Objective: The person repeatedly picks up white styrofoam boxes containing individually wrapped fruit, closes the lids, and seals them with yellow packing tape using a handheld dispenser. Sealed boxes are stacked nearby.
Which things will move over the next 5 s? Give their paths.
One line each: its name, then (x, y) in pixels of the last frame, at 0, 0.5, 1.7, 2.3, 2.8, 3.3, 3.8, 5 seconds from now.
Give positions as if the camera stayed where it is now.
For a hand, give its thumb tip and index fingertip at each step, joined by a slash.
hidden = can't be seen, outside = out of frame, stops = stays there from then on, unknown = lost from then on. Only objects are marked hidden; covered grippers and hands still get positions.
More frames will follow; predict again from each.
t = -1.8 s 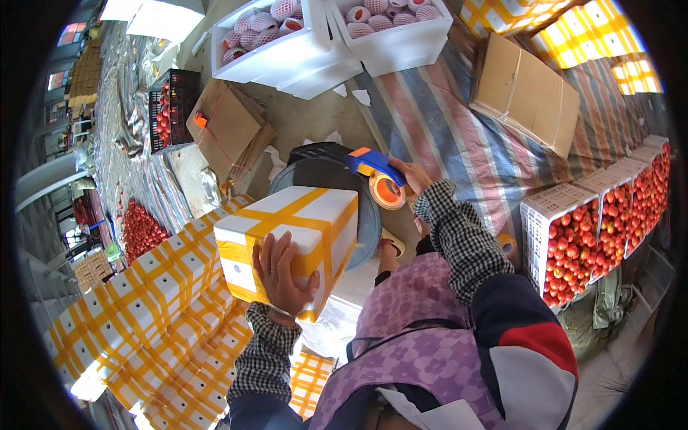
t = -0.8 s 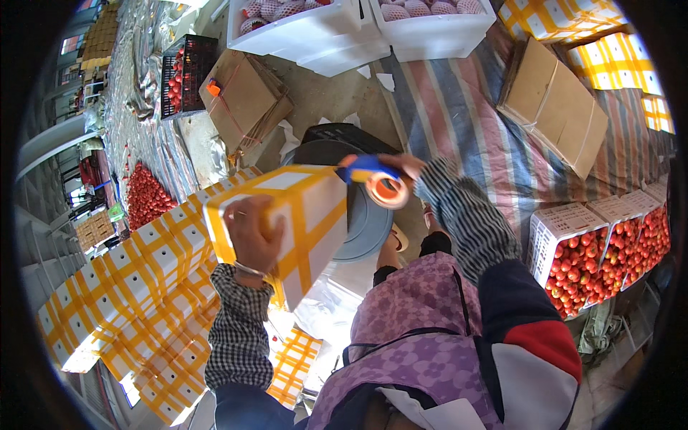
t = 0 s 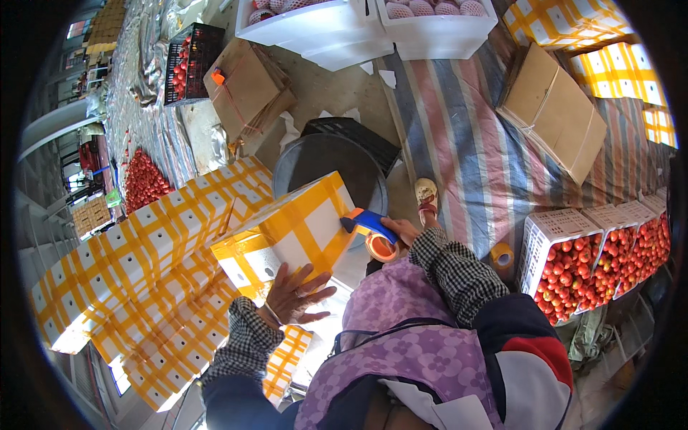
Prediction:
white foam box with crossed yellow tape: (286, 236) (299, 231) (293, 218) (287, 204) (292, 217) (206, 273) (253, 236) (284, 226)
blue and orange tape dispenser: (373, 232) (396, 218) (389, 190) (328, 2) outside stops
left hand: (324, 307)/(331, 283) (305, 242)/(292, 223) (229, 188)/(224, 185) (237, 187)/(234, 182) (231, 194)/(228, 187) (205, 208)/(208, 191) (262, 227)/(271, 222) (297, 229)/(313, 225)
right hand: (380, 221)/(380, 234) (409, 203)/(401, 215) (382, 187)/(404, 176) (322, 12)/outside (370, 181)/(360, 180) (357, 150)/(360, 150) (290, 179)/(300, 142) (337, 131)/(343, 138)

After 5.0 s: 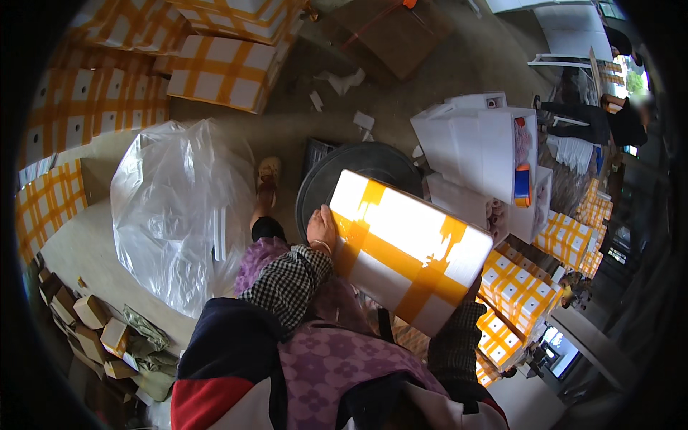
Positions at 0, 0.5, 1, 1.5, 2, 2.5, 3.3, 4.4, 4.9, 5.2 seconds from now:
white foam box with crossed yellow tape: (406, 249) (309, 168) (219, 57) (216, 65) stops
white foam lid: hidden hidden hidden hidden hidden (225, 222) (454, 282) (490, 222) (486, 230) (486, 230)
white foam box of netted fruit: (471, 210) (471, 210) (471, 210) (471, 210) (471, 210) (471, 210) (471, 210) (471, 210) (468, 232) (467, 232)
left hand: (329, 206)/(330, 214) (205, 146)/(220, 152) (171, 61)/(154, 54) (221, 215)/(208, 210) (249, 283)/(248, 280) (224, 244)/(224, 245) (410, 333)/(422, 327) (478, 204)/(472, 198) (473, 218)/(466, 213) (469, 226)/(466, 214)
right hand: (483, 267)/(468, 258) (411, 160)/(394, 157) (272, 58)/(265, 72) (321, 143)/(316, 150) (369, 280)/(366, 280) (364, 303)/(364, 304) (418, 326)/(424, 314) (495, 245)/(491, 244) (496, 247)/(496, 246) (497, 245)/(497, 244)

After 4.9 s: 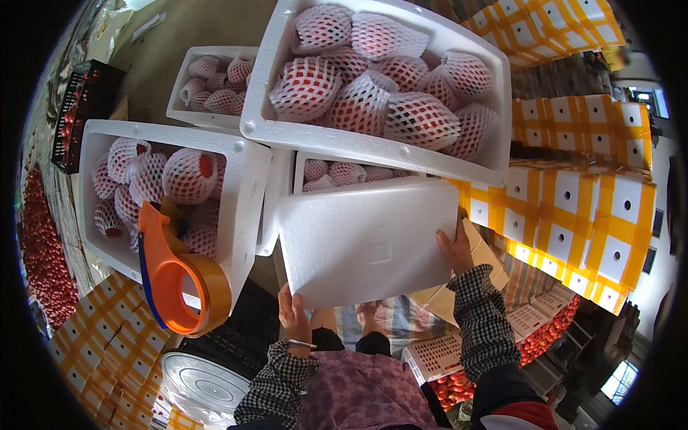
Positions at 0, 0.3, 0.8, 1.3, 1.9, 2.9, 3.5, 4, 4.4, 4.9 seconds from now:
blue and orange tape dispenser: (181, 277) (181, 277) (181, 277) (181, 277) (181, 277) (181, 277) (181, 277) (181, 277) (181, 277) (157, 243)
white foam lid: (371, 244) (371, 245) (370, 236) (381, 308) (248, 420) (209, 421) (201, 424) (189, 425) outside outside
white foam box of netted fruit: (371, 249) (371, 251) (369, 243) (381, 310) (251, 400) outside (204, 423) (202, 400) (203, 398) (211, 402)
left hand: (295, 295)/(293, 284) (306, 306)/(292, 288) (293, 261)/(299, 248) (304, 327)/(316, 313) outside/(231, 429) outside/(202, 429) (202, 428)/(182, 424) (208, 428)/(182, 421) (165, 396)/(160, 389) (178, 400)/(171, 392)

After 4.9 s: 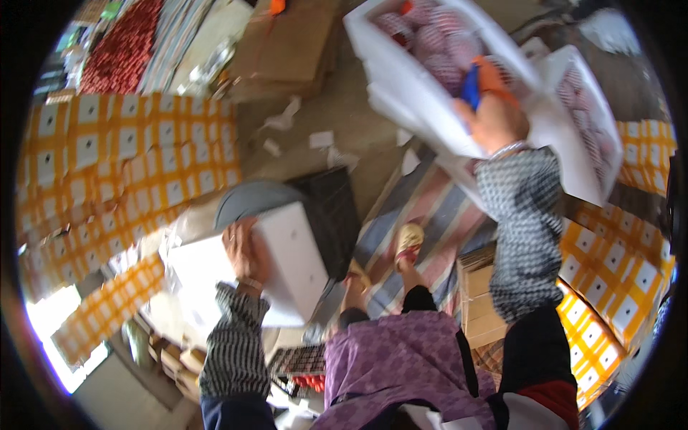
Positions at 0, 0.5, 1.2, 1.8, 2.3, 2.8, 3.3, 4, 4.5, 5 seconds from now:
blue and orange tape dispenser: (484, 88) (325, 229) (320, 239) (285, 219) (370, 310) (329, 317) (326, 296) (337, 279) (361, 309) (338, 262)
white foam lid: (215, 277) (222, 281) (222, 280) (228, 280) (238, 273) (253, 283) (241, 291) (254, 289) (260, 292) (258, 286)
white foam box of netted fruit: (260, 267) (244, 274) (233, 275) (242, 273) (258, 257) (265, 274) (247, 291) (264, 283) (274, 284) (271, 284)
left hand: (255, 235)/(253, 221) (255, 234)/(256, 224) (257, 240)/(252, 221) (236, 223)/(230, 201) (212, 214)/(212, 201) (262, 236)/(264, 234) (288, 280)/(286, 258) (331, 319)/(297, 296) (324, 297)/(291, 277) (292, 260)/(275, 226)
right hand: (461, 109)/(483, 105) (351, 237)/(342, 239) (331, 207)/(323, 233) (299, 190)/(303, 219) (387, 293)/(373, 308) (350, 305)/(332, 316) (347, 281)/(329, 288) (351, 258)/(344, 271) (382, 301)/(366, 299) (357, 236)/(347, 258)

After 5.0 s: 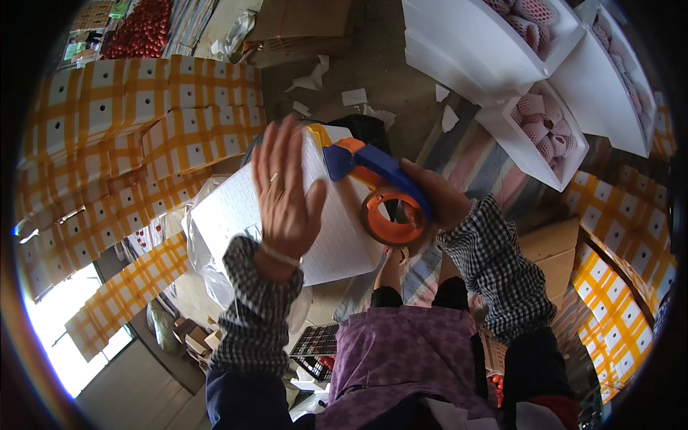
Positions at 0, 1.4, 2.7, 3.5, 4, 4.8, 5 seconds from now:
blue and orange tape dispenser: (382, 193) (385, 251) (288, 132) (404, 282) (384, 287) (425, 234) (419, 226)
white foam lid: (274, 215) (278, 211) (260, 210) (263, 222) (260, 222) (258, 236) (259, 232)
white foam box of netted fruit: (292, 213) (295, 203) (281, 202) (287, 210) (279, 211) (278, 222) (283, 218)
left hand: (323, 179)/(301, 133) (326, 232)/(307, 188) (325, 299)/(321, 271) (327, 278)/(312, 249) (326, 252)/(323, 221) (323, 201)/(320, 179) (340, 199)/(336, 178)
right hand: (406, 161)/(393, 191) (416, 250)/(391, 260) (297, 99)/(298, 127) (415, 265)/(413, 275) (382, 288)/(399, 281) (451, 226)/(435, 235) (444, 215)/(424, 225)

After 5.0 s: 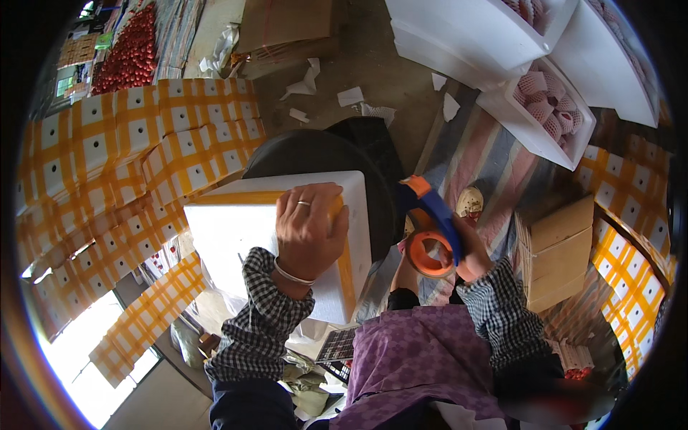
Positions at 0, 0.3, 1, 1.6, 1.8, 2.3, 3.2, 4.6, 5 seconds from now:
blue and orange tape dispenser: (430, 228) (420, 187) (402, 231) (360, 158) (434, 210) (453, 266) (416, 215) (418, 264) (472, 240)
white foam lid: (263, 256) (268, 251) (268, 235) (282, 233) (266, 224) (293, 234) (279, 217) (269, 250) (275, 247)
white foam box of netted fruit: (286, 239) (292, 234) (295, 214) (316, 219) (300, 214) (313, 231) (302, 214) (289, 228) (296, 224)
left hand: (343, 212)/(336, 191) (337, 225)/(333, 207) (355, 252)/(356, 234) (358, 282)/(369, 271) (340, 241)/(340, 222) (192, 210)/(198, 208) (370, 211)/(379, 193) (189, 146)/(195, 138) (284, 151)/(269, 145)
right hand: (455, 214)/(435, 226) (445, 175)/(421, 183) (424, 220)/(409, 232) (379, 135)/(376, 162) (451, 186)/(437, 206) (479, 254)/(458, 271) (443, 202)/(421, 211) (419, 259)/(431, 251) (483, 236)/(490, 244)

